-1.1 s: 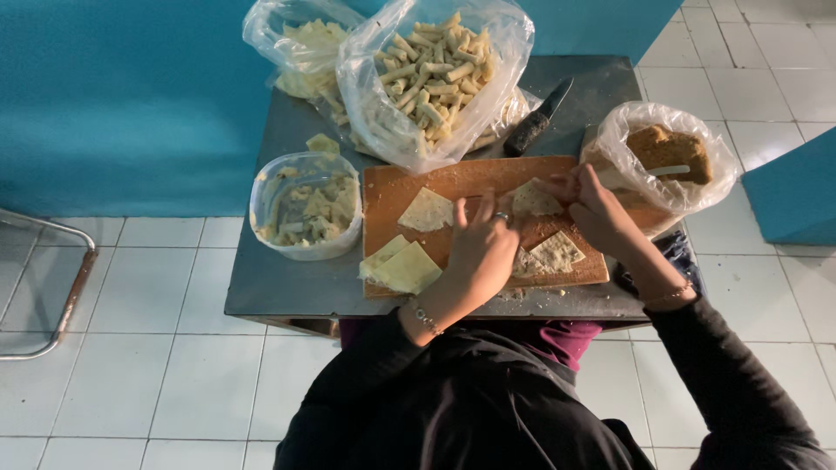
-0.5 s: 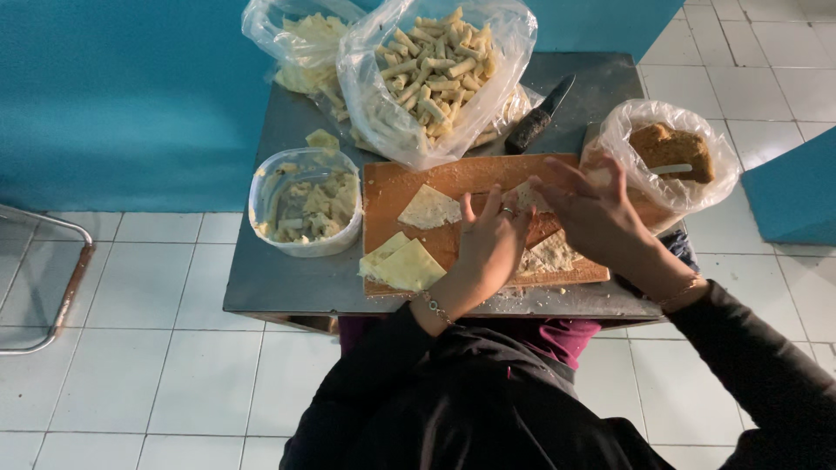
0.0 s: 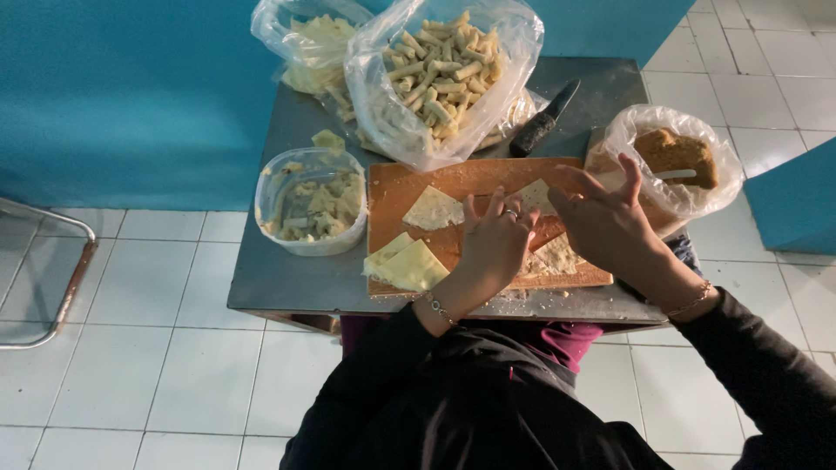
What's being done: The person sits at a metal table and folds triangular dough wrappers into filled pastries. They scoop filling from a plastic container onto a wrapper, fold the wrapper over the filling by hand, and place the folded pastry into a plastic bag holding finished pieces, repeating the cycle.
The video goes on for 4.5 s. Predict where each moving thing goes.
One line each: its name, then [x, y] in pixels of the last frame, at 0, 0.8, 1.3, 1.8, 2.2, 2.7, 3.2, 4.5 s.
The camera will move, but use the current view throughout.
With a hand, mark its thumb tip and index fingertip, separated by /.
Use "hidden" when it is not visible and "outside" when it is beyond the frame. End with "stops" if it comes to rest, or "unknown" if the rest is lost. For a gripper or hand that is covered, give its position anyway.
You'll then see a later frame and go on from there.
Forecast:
left hand: [528, 235]/[533, 212] [532, 280]/[516, 272] [337, 246]/[252, 182] [332, 246]/[249, 187] [451, 276]/[452, 224] [549, 287]/[564, 260] [544, 301]/[543, 280] [545, 302]/[550, 266]
right hand: [568, 210]/[553, 188] [409, 206]/[389, 180] [302, 237]/[311, 199] [304, 205]/[317, 188] [557, 201]/[555, 144] [609, 279]/[601, 245] [578, 289]/[551, 265] [605, 286]/[589, 253]

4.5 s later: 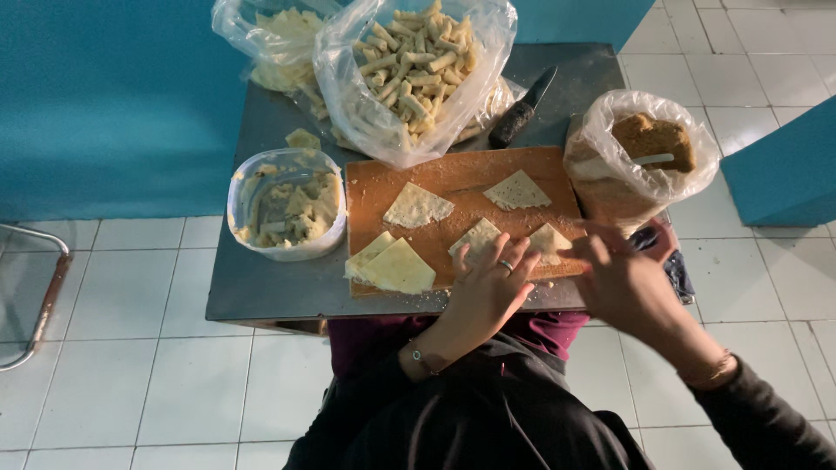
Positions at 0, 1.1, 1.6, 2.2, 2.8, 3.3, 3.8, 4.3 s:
small white plastic spoon: [653, 159] [630, 146] [654, 159] [682, 199] [593, 239] [595, 237] [526, 237] [524, 236]
left hand: [529, 289]/[532, 254] [530, 290]/[535, 253] [530, 290]/[534, 253] [523, 274]/[530, 245] [524, 268]/[542, 241] [522, 267]/[539, 245] [462, 280]/[487, 250] [458, 280]/[482, 252]
right hand: [586, 270]/[569, 239] [632, 145]/[638, 143] [667, 151]/[667, 153] [703, 193]/[705, 190] [622, 239]/[622, 234] [629, 235]/[627, 226] [553, 235]/[557, 227] [550, 233]/[553, 224]

